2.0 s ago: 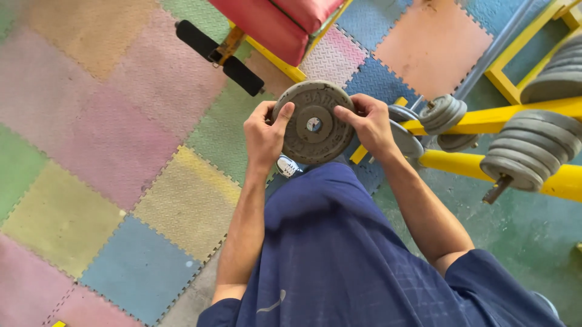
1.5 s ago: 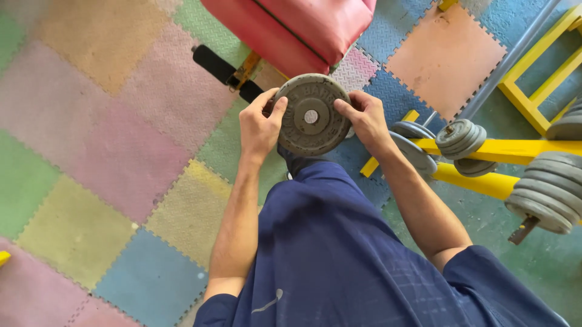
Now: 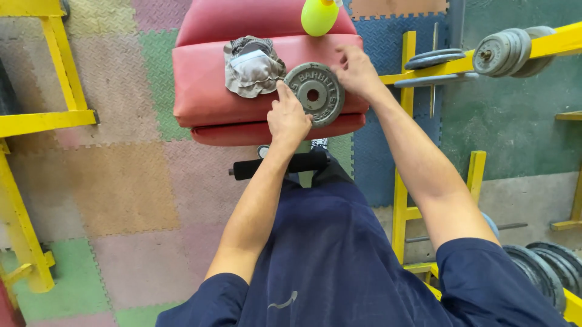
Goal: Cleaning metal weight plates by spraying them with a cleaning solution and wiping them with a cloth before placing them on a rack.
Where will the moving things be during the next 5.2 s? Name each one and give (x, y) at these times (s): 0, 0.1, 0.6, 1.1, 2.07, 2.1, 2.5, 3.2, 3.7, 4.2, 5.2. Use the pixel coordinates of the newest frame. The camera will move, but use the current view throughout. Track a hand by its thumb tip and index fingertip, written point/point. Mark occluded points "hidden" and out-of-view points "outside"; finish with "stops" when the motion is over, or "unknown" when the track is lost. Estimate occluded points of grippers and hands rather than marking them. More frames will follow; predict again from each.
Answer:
larger grey weight plate: (313, 94) (315, 94) (329, 106) stops
yellow-green spray bottle: (320, 15) (320, 15) (336, 1) (413, 39) (393, 152) (394, 151) (383, 63) (328, 14) (319, 35) stops
crumpled grey cloth: (253, 66) (253, 66) (253, 66) (253, 66) (253, 66) (253, 66) (253, 66) (253, 66) (253, 66) (251, 63) (300, 78)
left hand: (310, 118)/(281, 86) (313, 118)/(282, 84) (324, 112)/(295, 75) (326, 114)/(296, 77) (312, 142)/(289, 91) (311, 143)/(288, 91) (318, 138)/(297, 84) (317, 135)/(297, 81) (308, 117)/(291, 82) (259, 95)/(261, 91) (293, 138)/(268, 98)
right hand: (333, 67)/(338, 49) (337, 52)/(351, 31) outside (399, 21)/outside (368, 130)/(365, 122) (369, 129)/(366, 119) (362, 62)/(380, 22) (316, 15)/outside (331, 37)/outside (354, 84)/(364, 60) (305, 104)/(297, 86)

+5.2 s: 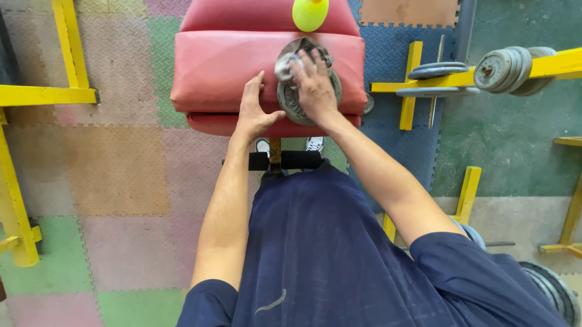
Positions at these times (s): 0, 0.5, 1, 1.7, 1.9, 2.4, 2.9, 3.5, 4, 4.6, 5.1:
larger grey weight plate: (309, 94) (309, 94) (309, 94) (309, 94) (309, 94) (309, 94) (317, 88) (314, 92) (322, 89) (311, 96) (309, 96)
crumpled grey cloth: (301, 59) (295, 99) (294, 114) (307, 49) (326, 87) (273, 82) (338, 81) (358, 103) (354, 94) (312, 74) (300, 109)
left hand: (283, 115)/(262, 72) (271, 119)/(271, 78) (272, 113)/(261, 69) (264, 113)/(259, 65) (265, 111)/(261, 67) (253, 104)/(248, 63) (304, 119)/(307, 83) (309, 116)/(325, 80) (307, 104)/(287, 65) (286, 114)/(274, 87) (287, 123)/(274, 80)
right hand: (298, 81)/(291, 62) (303, 111)/(290, 102) (303, 133)/(289, 123) (305, 69)/(301, 52) (328, 101)/(329, 80) (282, 101)/(269, 86) (333, 92)/(329, 81) (362, 113)/(360, 101) (355, 105)/(353, 92) (307, 87)/(305, 67) (302, 127)/(290, 119)

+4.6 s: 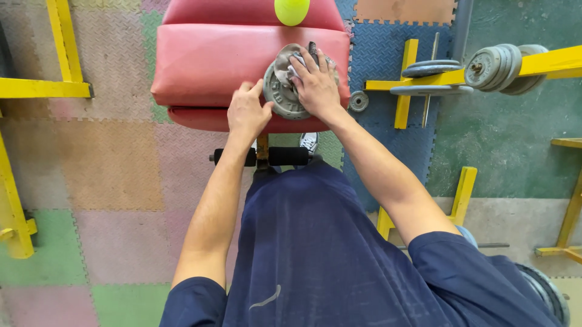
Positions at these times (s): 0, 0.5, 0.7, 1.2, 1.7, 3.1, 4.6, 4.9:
larger grey weight plate: (295, 87) (292, 87) (292, 87) (292, 87) (292, 87) (292, 87) (256, 73) (246, 69)
crumpled grey cloth: (298, 65) (282, 102) (289, 65) (296, 58) (306, 101) (267, 93) (172, 19) (172, 19)
left hand: (273, 107)/(261, 79) (275, 116)/(261, 72) (280, 130)/(262, 73) (280, 129)/(263, 72) (287, 128)/(267, 70) (252, 63)/(235, 46) (233, 94)/(224, 69) (242, 95)/(216, 62)
right hand: (294, 80)/(292, 58) (288, 120)/(276, 112) (290, 72)/(282, 66) (294, 68)/(287, 64) (309, 117)/(302, 113) (269, 115)/(255, 105) (277, 68)/(284, 38) (265, 76)/(277, 41)

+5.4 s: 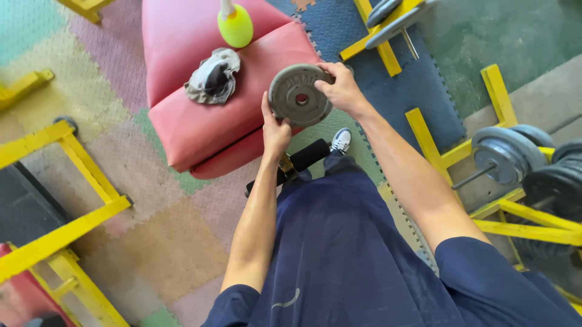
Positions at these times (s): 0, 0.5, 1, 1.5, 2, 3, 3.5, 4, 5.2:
larger grey weight plate: (302, 96) (425, 75) outside outside outside outside outside outside outside
left hand: (286, 121)/(263, 92) (380, 85)/(377, 65) (524, 74)/(526, 48) outside outside outside outside outside outside
right hand: (316, 85)/(316, 66) (437, 70)/(442, 55) (577, 71)/outside outside outside outside outside outside outside

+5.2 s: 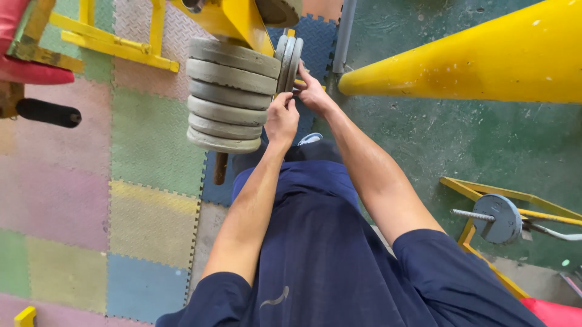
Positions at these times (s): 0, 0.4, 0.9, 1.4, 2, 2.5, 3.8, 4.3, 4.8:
larger grey weight plate: (295, 65) (244, 72) stops
small grey weight plate: (194, 84) (194, 84) (194, 84) (194, 84) (194, 84) (194, 84) (194, 84) (239, 89) (235, 93)
left hand: (293, 99)/(291, 93) (292, 118)/(291, 117) (287, 179)/(287, 148) (217, 197)/(224, 166) (165, 216)/(185, 189) (26, 147)/(68, 133) (199, 78)/(200, 79) (230, 89)/(230, 84) (231, 94)/(226, 90)
right hand: (296, 100)/(297, 59) (315, 103)/(305, 82) (297, 126)/(301, 108) (249, 175)/(256, 160) (198, 183)/(207, 165) (69, 165)/(77, 150) (220, 85)/(224, 83) (242, 94)/(252, 90) (239, 93)/(244, 92)

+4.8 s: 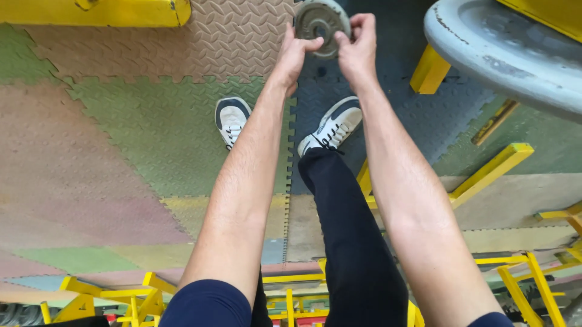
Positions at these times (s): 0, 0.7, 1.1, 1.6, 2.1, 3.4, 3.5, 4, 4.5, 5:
small grey weight plate: (321, 28) (336, 235) hidden hidden hidden hidden hidden hidden hidden hidden
left hand: (319, 43)/(287, 23) (324, 210)/(302, 185) unknown
right hand: (338, 33)/(349, 22) (368, 224)/(381, 199) unknown

